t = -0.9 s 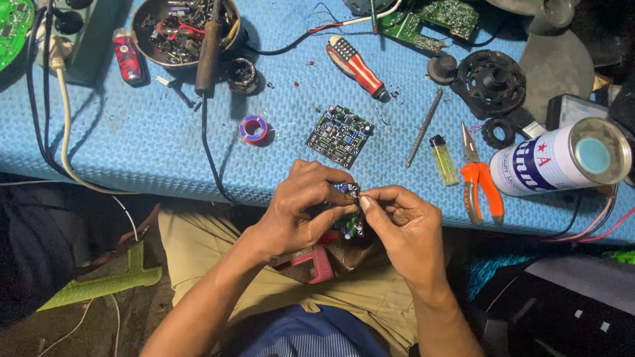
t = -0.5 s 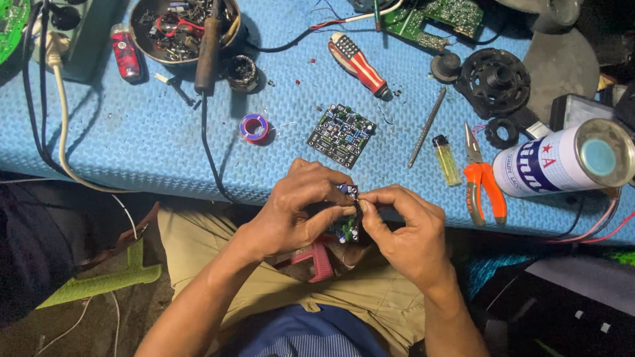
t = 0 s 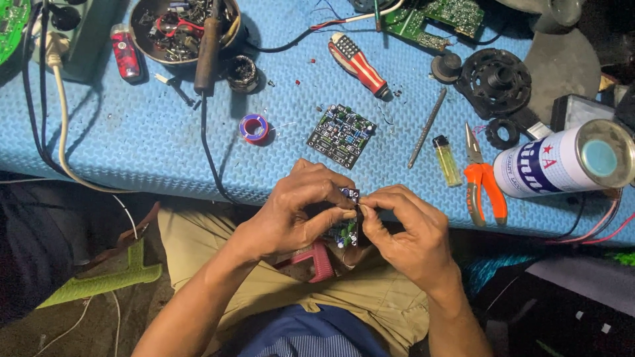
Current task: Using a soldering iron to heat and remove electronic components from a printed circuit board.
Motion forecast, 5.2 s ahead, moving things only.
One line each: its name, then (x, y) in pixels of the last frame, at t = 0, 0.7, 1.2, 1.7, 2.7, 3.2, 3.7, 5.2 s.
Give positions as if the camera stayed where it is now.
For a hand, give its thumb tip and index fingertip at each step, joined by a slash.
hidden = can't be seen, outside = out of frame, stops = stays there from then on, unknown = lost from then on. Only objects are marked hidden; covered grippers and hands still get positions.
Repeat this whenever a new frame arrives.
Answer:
red-backed circuit board with components: (346, 218) (351, 217) (357, 211) (370, 198) (378, 205) (361, 223) (351, 217) (351, 230)
left hand: (354, 215)/(349, 213) (352, 203)/(349, 199) (349, 194)/(348, 193) (339, 190)/(336, 184) (349, 205)/(346, 198) (341, 203)/(343, 202) (351, 217)/(351, 213) (358, 244)/(353, 212)
right hand: (363, 204)/(363, 206) (390, 214)/(386, 203) (349, 237)/(366, 222) (345, 225)/(359, 222) (352, 226)/(349, 219) (378, 222)/(385, 211) (370, 216)/(378, 207) (375, 219)/(385, 223)

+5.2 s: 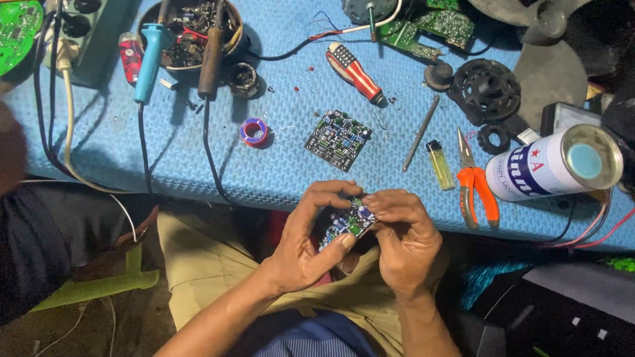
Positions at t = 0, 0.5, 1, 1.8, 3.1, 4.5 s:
red-backed circuit board with components: (346, 226) (337, 239) (328, 221) (347, 226) (339, 225) (337, 209)
left hand: (352, 239)/(348, 209) (337, 233)/(344, 195) (338, 227)/(328, 197) (349, 224)/(344, 214) (351, 221)/(350, 220) (343, 203)/(343, 202)
right hand: (370, 216)/(379, 220) (351, 224)/(364, 228) (356, 235)/(358, 218) (354, 236)/(358, 219) (359, 240)/(357, 232) (354, 221)/(358, 212)

